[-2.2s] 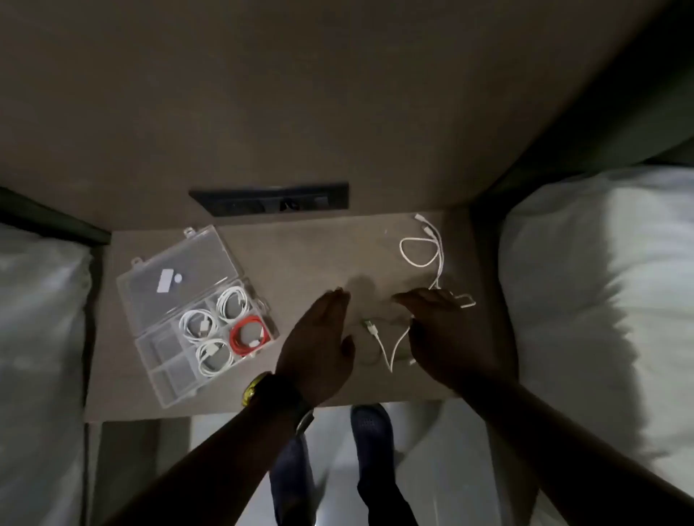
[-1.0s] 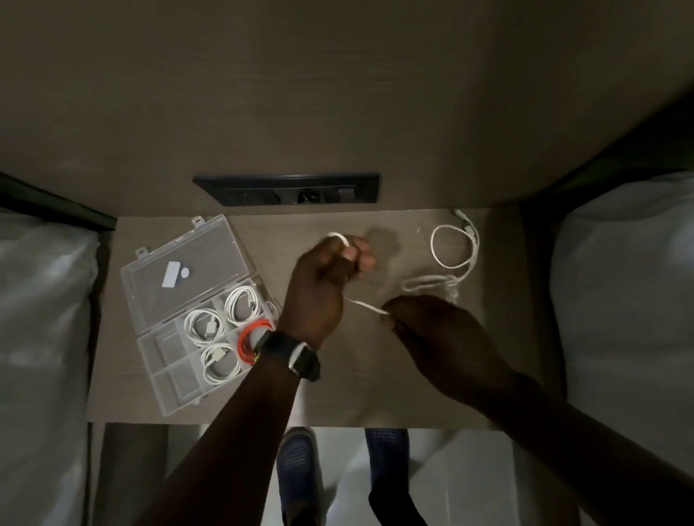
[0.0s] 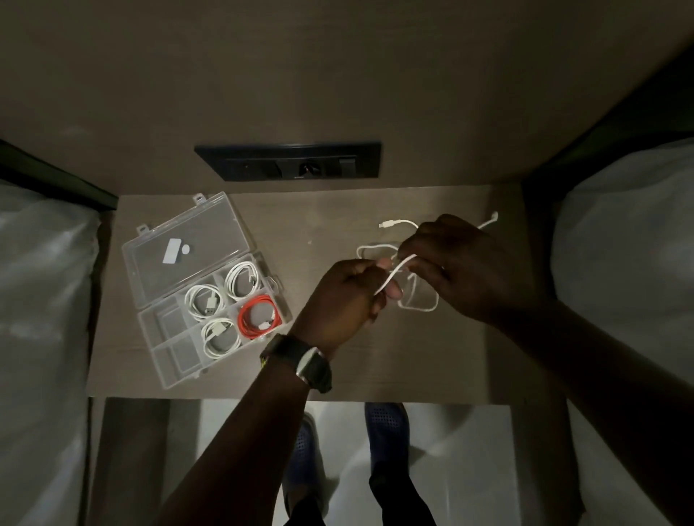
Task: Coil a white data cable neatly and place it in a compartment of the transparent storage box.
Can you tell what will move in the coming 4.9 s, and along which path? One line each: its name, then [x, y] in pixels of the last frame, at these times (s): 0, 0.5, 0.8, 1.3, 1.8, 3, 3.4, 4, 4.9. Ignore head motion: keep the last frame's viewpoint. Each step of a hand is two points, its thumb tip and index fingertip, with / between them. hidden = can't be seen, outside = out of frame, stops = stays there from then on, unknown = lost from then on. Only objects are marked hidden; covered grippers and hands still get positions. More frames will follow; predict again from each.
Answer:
white data cable: [395, 273] [290, 230] [317, 259] [250, 246] [334, 271] [227, 375] [186, 372] [172, 366] [179, 372]
left hand: [386, 261]/[397, 298] [225, 218]/[227, 257] [276, 240]/[282, 274] [224, 213]/[249, 214] [288, 245]/[305, 271] [181, 351]/[212, 372] [151, 370]/[185, 381] [151, 376]/[153, 365] [159, 377]/[154, 368]
right hand: [412, 260]/[408, 257] [436, 246]/[438, 252] [426, 257]/[421, 188] [338, 296]/[329, 290] [352, 229]/[362, 245] [236, 364]/[214, 358] [182, 352]/[173, 352] [172, 352]/[177, 350] [192, 369]/[197, 364]

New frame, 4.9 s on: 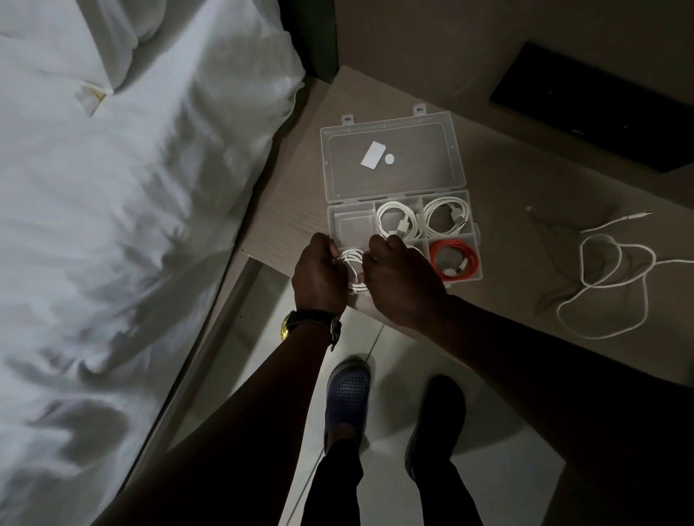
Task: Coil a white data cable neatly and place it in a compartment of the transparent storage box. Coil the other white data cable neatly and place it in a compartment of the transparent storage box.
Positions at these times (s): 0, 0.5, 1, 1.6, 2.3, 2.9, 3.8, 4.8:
white data cable: [613, 277] [613, 277] [613, 277] [613, 277] [613, 277] [618, 286] [658, 307] outside
left hand: [333, 267]/[336, 256] [341, 251]/[337, 245] [364, 273]/[341, 249] [359, 265]/[354, 253] [542, 286]/[550, 283] [616, 313]/[613, 311] [669, 257]/[687, 257] outside
right hand: [374, 275]/[375, 272] [380, 266]/[382, 266] [384, 268]/[382, 264] [516, 279]/[512, 264] [689, 237]/[671, 242] [621, 217]/[624, 219] [653, 293]/[639, 293] outside

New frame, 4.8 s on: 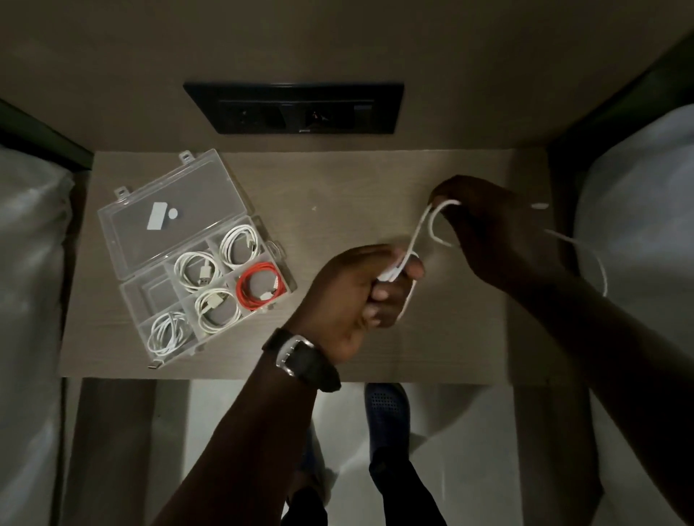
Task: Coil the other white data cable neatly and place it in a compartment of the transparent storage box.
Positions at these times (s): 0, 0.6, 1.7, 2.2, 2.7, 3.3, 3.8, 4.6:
white data cable: [421, 230] [386, 290] [349, 236] [373, 293] [303, 297] [204, 322] [135, 287] [144, 298]
left hand: [398, 247]/[417, 278] [319, 217]/[335, 226] [309, 227]/[338, 227] [354, 274]/[394, 297] [267, 272]/[281, 284] [181, 314]/[196, 312] [129, 309]/[125, 309] [147, 306]/[122, 299]
right hand: [444, 205]/[430, 205] [413, 303]/[413, 314] [386, 240]/[381, 255] [386, 273]/[390, 256] [325, 313]/[307, 291] [230, 325]/[216, 310] [147, 273]/[143, 267] [152, 282]/[150, 279]

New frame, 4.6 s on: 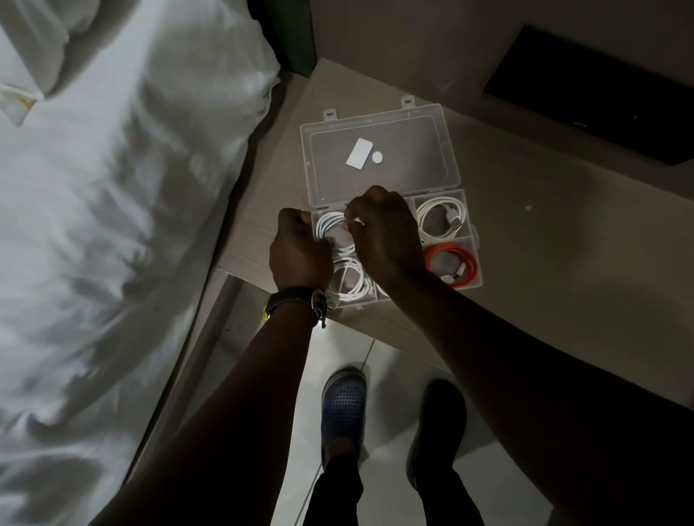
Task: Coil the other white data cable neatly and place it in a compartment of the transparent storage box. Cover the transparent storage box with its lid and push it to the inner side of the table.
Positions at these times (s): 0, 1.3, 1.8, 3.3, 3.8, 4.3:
white data cable: [349, 280] [349, 280] [349, 280] [349, 280] [349, 280] [441, 222]
white data cable: [335, 232] [340, 234] [340, 234] [340, 234] [340, 234] [445, 176]
transparent storage box with hinged lid: [388, 201] [388, 201] [396, 225] [392, 249] [389, 247] [488, 210]
left hand: [328, 240]/[310, 223] [314, 222]/[317, 213] [301, 226]/[310, 203] [378, 316]/[350, 244] [376, 310]/[347, 248] [428, 245]/[422, 191]
right hand: [354, 220]/[352, 216] [382, 188]/[377, 196] [522, 123]/[485, 143] [436, 295]/[450, 224] [442, 287]/[449, 228] [498, 267]/[546, 221]

